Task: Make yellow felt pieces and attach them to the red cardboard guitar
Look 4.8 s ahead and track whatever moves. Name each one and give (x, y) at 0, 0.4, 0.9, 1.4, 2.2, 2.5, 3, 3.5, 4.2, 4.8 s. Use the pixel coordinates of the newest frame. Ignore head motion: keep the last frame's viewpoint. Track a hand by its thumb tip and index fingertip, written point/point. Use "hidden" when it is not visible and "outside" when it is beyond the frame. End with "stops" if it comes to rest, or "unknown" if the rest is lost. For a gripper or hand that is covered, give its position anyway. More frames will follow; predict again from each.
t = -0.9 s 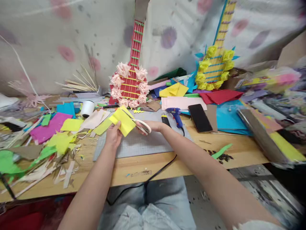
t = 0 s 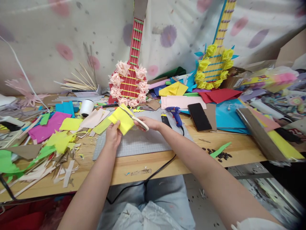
white-handled scissors: (137, 121) (137, 121) (147, 116) (149, 116) (155, 116) stops
stack of yellow felt sheets: (121, 119) (123, 120) (121, 120) (120, 121) (133, 127) (134, 126) (142, 123) (148, 117) (143, 121) (147, 118)
narrow yellow felt offcut: (127, 110) (128, 110) (134, 124) (133, 123) hidden hidden (127, 118) (135, 123) hidden hidden
pale yellow felt rectangle: (102, 125) (102, 125) (102, 125) (102, 125) (102, 125) (102, 125) (102, 125) (102, 125) (102, 125) (96, 125)
left hand: (120, 121)/(119, 116) (121, 121)/(121, 117) (118, 120)/(117, 117) (115, 121)/(114, 115) (133, 125)/(132, 122) (134, 124)/(133, 122) (142, 121)/(141, 119) (129, 122)/(133, 122) (99, 114)/(99, 115) (115, 126)/(116, 121)
right hand: (132, 123)/(138, 125) (133, 122)/(138, 124) (143, 120)/(148, 119) (149, 119)/(153, 117) (139, 125)/(142, 116) (141, 124)/(144, 118) (146, 122)/(148, 117) (152, 118)/(155, 115) (146, 122)/(150, 118) (150, 119)/(154, 116)

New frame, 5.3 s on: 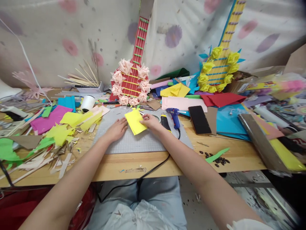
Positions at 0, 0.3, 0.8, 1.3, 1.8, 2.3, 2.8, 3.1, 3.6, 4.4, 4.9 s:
stack of yellow felt sheets: (135, 121) (135, 118) (134, 120) (129, 122) (126, 121) (125, 121) (110, 112) (112, 113) (109, 114) stops
pale yellow felt rectangle: (91, 120) (96, 126) (91, 127) stops
single thin yellow felt sheet: hidden hidden hidden hidden hidden (131, 114) (132, 125) stops
left hand: (127, 127)/(130, 121) (119, 125)/(121, 120) (110, 121)/(111, 116) (122, 119)/(119, 114) (116, 116)/(116, 117) (117, 119)/(117, 116) (102, 111)/(100, 109) (111, 115)/(107, 105) (130, 128)/(131, 127) (125, 125)/(123, 119) (125, 123)/(121, 115)
right hand: (139, 122)/(143, 118) (139, 117)/(141, 113) (138, 119)/(136, 114) (132, 121)/(132, 116) (132, 118)/(133, 115) (136, 115)/(135, 114) (139, 120)/(137, 118) (140, 129)/(136, 124) (140, 127)/(136, 125) (140, 122)/(141, 117) (140, 121)/(142, 115)

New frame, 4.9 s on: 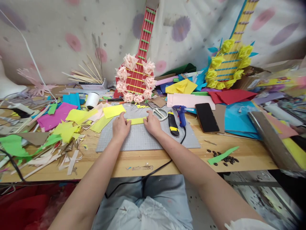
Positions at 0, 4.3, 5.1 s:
single thin yellow felt sheet: (137, 121) (119, 113) (119, 113)
red cardboard guitar with pink flowers: (136, 77) (74, 128) (58, 130)
left hand: (130, 121)/(126, 112) (87, 102)/(74, 99) (113, 116)/(111, 109)
right hand: (145, 119)/(147, 112) (94, 137)/(95, 135) (150, 107)/(148, 107)

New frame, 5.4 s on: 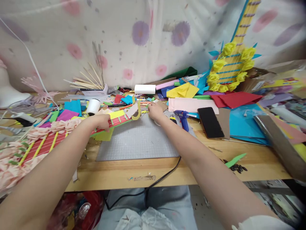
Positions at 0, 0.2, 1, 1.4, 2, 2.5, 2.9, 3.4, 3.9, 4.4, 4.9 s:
red cardboard guitar with pink flowers: (52, 142) (50, 145) (50, 150) stops
small yellow felt peg: hidden hidden (156, 120) (147, 123) (138, 124) (136, 126) stops
left hand: (109, 130)/(110, 124) (107, 136)/(110, 129) (135, 129)/(130, 118) (133, 124)/(127, 113) (133, 124)/(126, 112) (132, 125)/(127, 111) (132, 125)/(126, 113) (132, 125)/(126, 115) (132, 126)/(126, 116) (132, 124)/(131, 123) (132, 124)/(128, 114)
right hand: (150, 110)/(148, 109) (149, 112)/(148, 109) (155, 125)/(155, 127) (144, 123)/(143, 124) (139, 127)/(138, 128) (137, 129)/(137, 130) (137, 128)/(136, 129) stops

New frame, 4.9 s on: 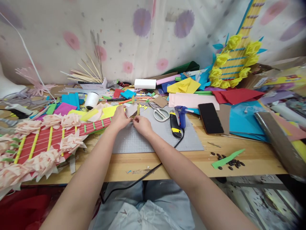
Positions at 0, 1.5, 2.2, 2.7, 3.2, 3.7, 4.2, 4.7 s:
left hand: (131, 118)/(127, 108) (132, 119)/(124, 107) (131, 118)/(124, 108) (132, 118)/(124, 108) (132, 118)/(124, 107) (133, 117)/(126, 106) (122, 109)/(118, 104) (124, 117)/(122, 108)
right hand: (135, 121)/(133, 123) (135, 122)/(133, 123) (134, 120)/(132, 122) (133, 119)/(132, 121) (139, 126)/(138, 124) (135, 122)/(135, 121) (146, 121)/(148, 122) (150, 111)/(147, 110)

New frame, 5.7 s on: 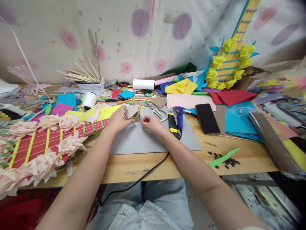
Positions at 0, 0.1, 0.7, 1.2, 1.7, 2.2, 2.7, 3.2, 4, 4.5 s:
small yellow felt peg: (143, 121) (140, 122) (137, 120) stops
right hand: (142, 122)/(142, 123) (140, 123)/(139, 123) (138, 122)/(137, 123) (138, 122)/(137, 123) (137, 122)/(137, 123) (137, 122)/(136, 124) (137, 121)/(136, 123) (136, 120)/(137, 122) (135, 123)/(136, 120) (138, 124)/(138, 119)

